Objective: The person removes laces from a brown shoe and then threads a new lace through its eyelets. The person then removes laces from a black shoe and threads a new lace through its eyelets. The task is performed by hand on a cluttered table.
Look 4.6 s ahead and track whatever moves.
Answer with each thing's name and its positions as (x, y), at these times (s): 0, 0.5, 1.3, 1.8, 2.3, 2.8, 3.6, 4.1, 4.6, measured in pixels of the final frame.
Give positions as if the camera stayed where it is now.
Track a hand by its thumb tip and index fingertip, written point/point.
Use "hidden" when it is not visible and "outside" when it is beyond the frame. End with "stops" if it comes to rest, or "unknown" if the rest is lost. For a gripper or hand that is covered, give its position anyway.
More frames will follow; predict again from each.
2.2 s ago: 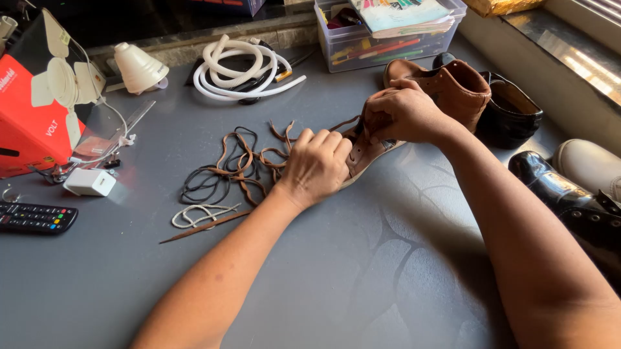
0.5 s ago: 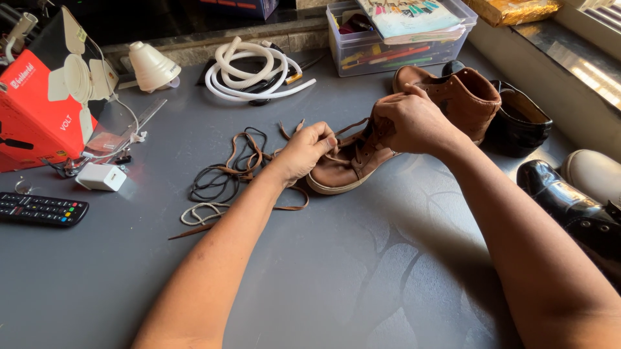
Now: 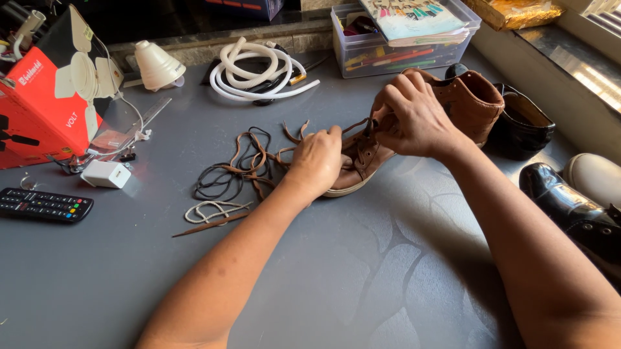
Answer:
brown shoelace: (349, 134) (347, 137) (339, 144) (339, 147) (327, 153) (338, 151) (336, 146) (312, 140) (325, 146)
left hand: (345, 154)/(334, 142) (340, 148)/(335, 148) (337, 153)/(326, 143) (332, 145)/(327, 144) (309, 152)/(311, 153) (337, 146)/(329, 140) (328, 150)/(321, 151) (278, 141)/(276, 133) (316, 137)/(309, 135)
right hand: (382, 136)/(381, 106) (377, 177)/(350, 146) (370, 173)/(346, 140) stops

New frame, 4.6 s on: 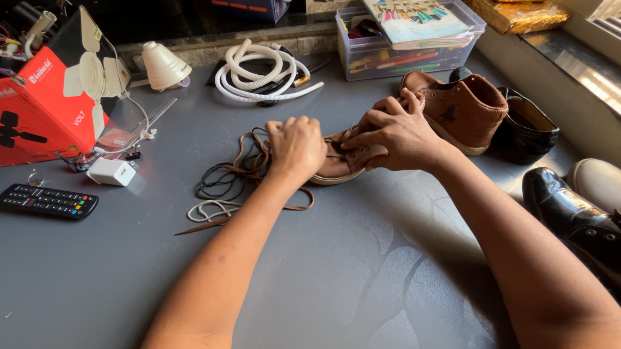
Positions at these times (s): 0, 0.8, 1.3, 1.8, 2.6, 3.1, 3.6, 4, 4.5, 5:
brown leather shoe: (357, 155) (355, 154) (355, 154) (355, 153) (353, 151) (360, 153) (367, 152) (367, 157) (374, 153) (385, 143)
brown shoelace: (330, 147) (326, 146) (325, 146) (296, 156) (277, 155) (277, 155) (359, 149) (361, 148) (368, 150) (379, 131)
left hand: (320, 139)/(313, 137) (322, 137)/(317, 132) (317, 150)/(318, 149) (262, 134)/(260, 124) (361, 167)/(348, 143) (365, 169)/(351, 146) (368, 176)/(354, 151) (370, 176)/(359, 147) (372, 177)/(361, 154) (371, 176)/(358, 152)
right hand: (370, 173)/(351, 147) (367, 173)/(346, 147) (366, 172)/(341, 142) (369, 170)/(347, 148) (359, 156)/(344, 144) (373, 154)/(353, 138) (375, 150)/(371, 139) (375, 153)/(366, 142) (374, 151)/(363, 140) (381, 114)/(384, 107)

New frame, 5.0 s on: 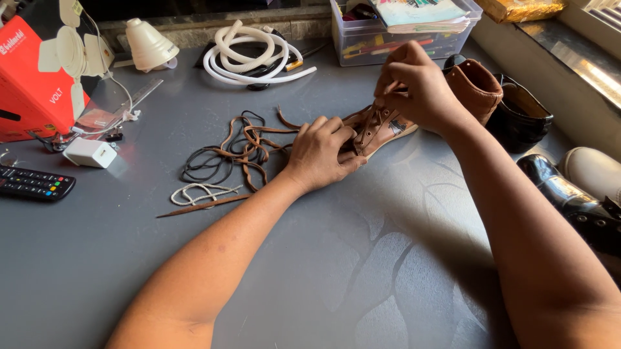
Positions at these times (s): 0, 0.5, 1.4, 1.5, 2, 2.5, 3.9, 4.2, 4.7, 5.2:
brown leather shoe: (378, 130) (371, 140) (378, 128) (378, 125) (370, 134) (378, 128) (369, 137) (366, 140) (369, 134) (373, 131)
brown shoelace: (373, 116) (360, 136) (371, 112) (387, 98) (376, 126) (376, 112) (379, 155) (387, 155) (392, 155) (391, 143)
right hand: (375, 99)/(377, 91) (364, 130)/(364, 121) (373, 97)/(378, 90) (401, 58)/(415, 56) (376, 144)/(365, 121) (382, 95)/(390, 81) (367, 147)/(351, 131) (360, 141)/(353, 128) (367, 140)/(357, 124) (378, 81)/(381, 85)

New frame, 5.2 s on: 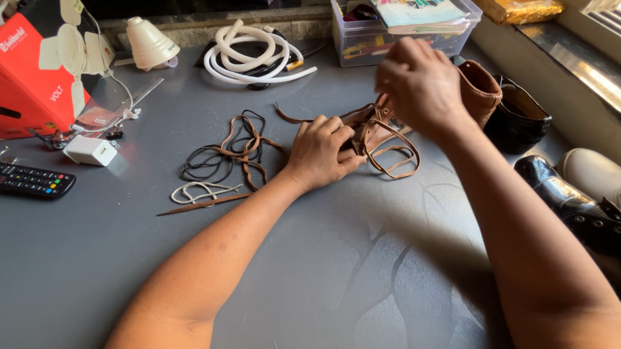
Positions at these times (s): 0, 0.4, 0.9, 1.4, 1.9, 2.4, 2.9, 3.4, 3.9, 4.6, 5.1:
brown leather shoe: (373, 132) (365, 138) (366, 140) (363, 134) (365, 136) (367, 153) (366, 155) (367, 153) (362, 153) stops
brown shoelace: (390, 143) (388, 156) (375, 148) (298, 133) (280, 109) (284, 115) (287, 117) (285, 118) (335, 147) (338, 136) (322, 140)
left hand: (362, 162)/(349, 138) (360, 162)/(350, 138) (367, 138)/(346, 96) (220, 96)/(214, 77) (341, 122)/(348, 114) (356, 140)/(353, 131) (356, 123)/(355, 117) (350, 145)/(353, 132) (341, 113)/(344, 117) (332, 131)/(333, 126) (310, 139)/(329, 126)
right hand: (378, 82)/(381, 85) (367, 130)/(364, 119) (349, 109)/(352, 98) (376, 101)/(383, 91) (381, 129)/(372, 113) (382, 130)/(370, 121) (372, 138)/(362, 126) (374, 138)/(363, 127) (374, 136)/(363, 123) (374, 136)/(366, 127) (372, 136)/(365, 130)

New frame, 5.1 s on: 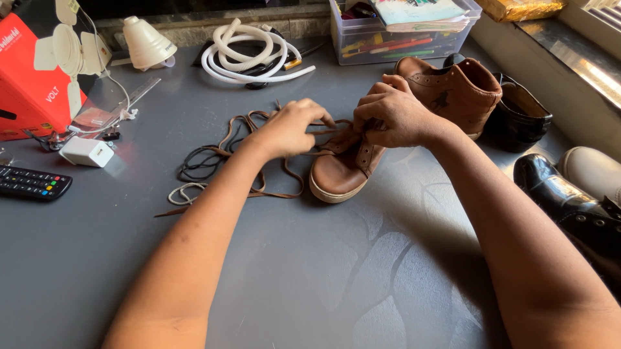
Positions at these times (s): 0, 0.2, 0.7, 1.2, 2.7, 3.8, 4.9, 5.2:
brown shoelace: (320, 142) (319, 151) (328, 126) (272, 132) (294, 120) (265, 129) stops
left hand: (308, 140)/(328, 127) (324, 131)/(333, 140) (312, 107)/(314, 109) (339, 137)/(339, 130) (247, 88)/(247, 88) (349, 142)/(346, 125) (356, 124)/(361, 107) (365, 138)/(367, 131)
right hand: (371, 138)/(364, 131) (371, 139)/(359, 134) (371, 138)/(363, 136) (369, 138)/(360, 134) (366, 135)/(359, 133) (385, 122)/(383, 94) (383, 135)/(373, 109) (378, 130)/(374, 98)

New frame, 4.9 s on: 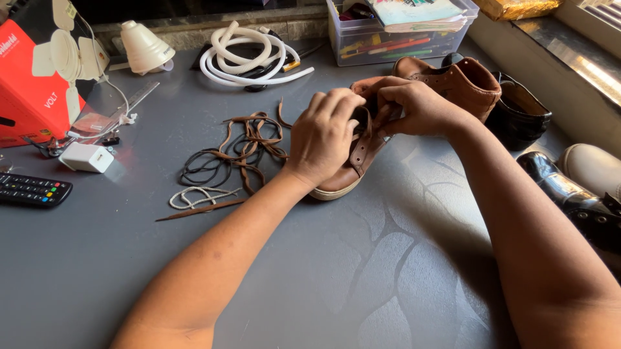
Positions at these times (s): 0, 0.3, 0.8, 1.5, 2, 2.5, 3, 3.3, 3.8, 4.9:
brown leather shoe: (362, 143) (368, 146) (362, 146) (369, 145) (370, 144) (358, 145) (370, 145) (368, 145) (372, 147) (375, 143)
brown shoelace: (266, 134) (267, 133) (264, 135) (266, 133) (266, 130) (258, 127) (270, 129) (266, 131) (286, 134) (286, 136)
left hand: (355, 124)/(360, 107) (365, 138)/(367, 131) (353, 124)/(351, 118) (354, 132)/(355, 128) (358, 140)/(354, 140) (339, 116)/(340, 111) (374, 131)/(366, 133) (357, 122)/(354, 106) (373, 136)/(368, 140) (369, 143)/(363, 145)
right hand: (382, 135)/(372, 109) (377, 129)/(373, 98) (373, 134)/(350, 98) (373, 134)/(356, 93) (371, 129)/(353, 95) (373, 133)/(349, 99) (373, 130)/(355, 99) (370, 130)/(351, 98) (369, 130)/(349, 97) (366, 130)/(341, 98)

